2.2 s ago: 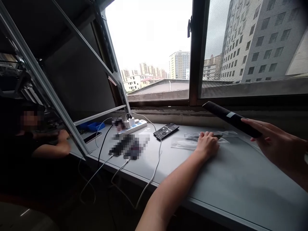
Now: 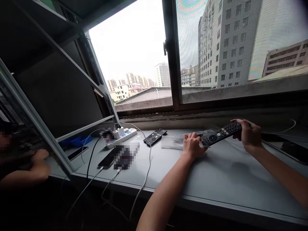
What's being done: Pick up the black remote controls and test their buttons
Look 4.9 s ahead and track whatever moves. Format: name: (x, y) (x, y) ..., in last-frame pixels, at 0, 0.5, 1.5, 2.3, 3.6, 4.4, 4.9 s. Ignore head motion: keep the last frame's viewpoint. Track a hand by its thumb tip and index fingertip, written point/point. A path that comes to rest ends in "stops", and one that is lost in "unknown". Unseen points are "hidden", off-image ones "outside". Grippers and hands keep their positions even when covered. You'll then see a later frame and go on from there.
black remote control: (222, 133) (217, 133) (209, 131) (208, 131) (208, 130) (214, 130) (219, 130)
clear plastic sleeve: (178, 143) (176, 143) (169, 145) (168, 148) (169, 144) (172, 146) (174, 149)
left hand: (208, 148)/(201, 142) (205, 146)/(200, 141) (197, 141)/(195, 136) (197, 140)/(193, 133) (195, 138)/(194, 128) (202, 139)/(202, 130) (201, 142)/(202, 130)
right hand: (236, 121)/(231, 123) (231, 122)/(225, 125) (213, 126)/(215, 127) (214, 124)/(216, 124) (215, 126)/(217, 127) (219, 122)/(222, 120) (226, 119)/(227, 122)

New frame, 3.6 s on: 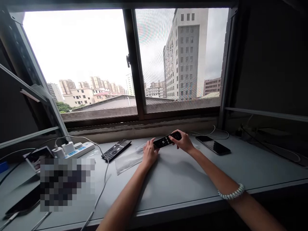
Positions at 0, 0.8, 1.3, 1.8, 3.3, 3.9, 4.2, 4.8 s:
black remote control: (167, 140) (170, 140) (174, 139) (173, 139) (175, 140) (179, 134) (176, 132) (169, 135)
clear plastic sleeve: (132, 159) (134, 161) (137, 163) (137, 162) (137, 162) (135, 165) (136, 163) (141, 162)
left hand: (157, 149)/(156, 139) (162, 149)/(162, 140) (161, 152)/(162, 140) (165, 151)/(159, 148) (165, 151)/(161, 144) (160, 151)/(154, 148) (157, 148)/(159, 149) (164, 150)/(162, 148)
right hand: (170, 136)/(172, 136) (173, 133)/(175, 130) (178, 130)/(179, 132) (177, 129)/(180, 131) (180, 130)/(185, 135) (185, 127)/(185, 129) (177, 130)/(178, 128) (173, 140)/(168, 140)

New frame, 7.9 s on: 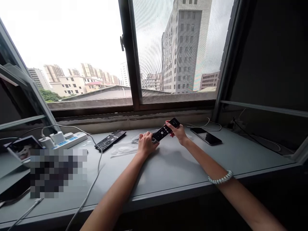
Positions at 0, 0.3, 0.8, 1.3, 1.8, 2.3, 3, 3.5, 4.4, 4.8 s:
black remote control: (165, 131) (164, 131) (162, 131) (162, 130) (164, 135) (167, 141) (163, 142) (161, 141) (163, 144) (163, 143)
clear plastic sleeve: (129, 150) (127, 151) (125, 152) (126, 150) (129, 155) (130, 158) (132, 145) (131, 142) (129, 146) (130, 148)
left hand: (158, 141)/(154, 139) (158, 140)/(154, 138) (160, 139)/(153, 137) (160, 139)/(156, 132) (163, 145)/(159, 138) (164, 151)/(159, 145) (165, 148)/(159, 140) (161, 146)/(156, 136) (158, 148)/(153, 142) (159, 149)/(152, 143)
right hand: (167, 123)/(166, 124) (164, 125)/(164, 127) (162, 126)/(165, 130) (161, 126)/(165, 131) (169, 125)/(168, 124) (169, 132)/(171, 137) (162, 141)/(169, 143) (161, 148)/(159, 139) (165, 149)/(162, 143) (165, 148)/(162, 141)

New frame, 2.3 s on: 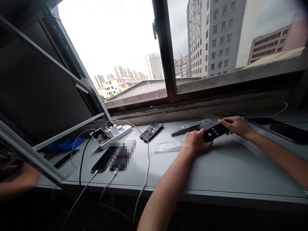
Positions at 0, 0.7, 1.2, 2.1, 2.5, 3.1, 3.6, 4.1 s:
black remote control: (215, 132) (209, 132) (207, 131) (208, 134) (208, 133) (204, 134) (205, 134) (204, 130)
clear plastic sleeve: (172, 146) (173, 134) (172, 132) (168, 135) (169, 137) (170, 135) (172, 133) (169, 135)
left hand: (212, 143)/(203, 136) (213, 139)/(203, 130) (207, 136)/(200, 125) (203, 139)/(194, 132) (204, 139)/(193, 133) (207, 139)/(197, 132) (207, 142)/(197, 133) (204, 136)/(195, 131)
right hand: (217, 121)/(219, 127) (210, 131)/(217, 133) (209, 139)/(204, 129) (213, 140)/(207, 133) (212, 139)/(206, 131) (207, 140)/(200, 131) (214, 141)/(206, 129) (208, 133)/(205, 127)

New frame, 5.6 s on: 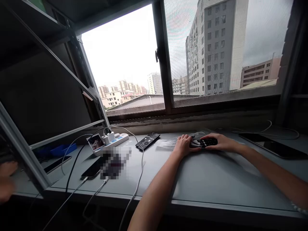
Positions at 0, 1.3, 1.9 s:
black remote control: (204, 142) (198, 144) (199, 143)

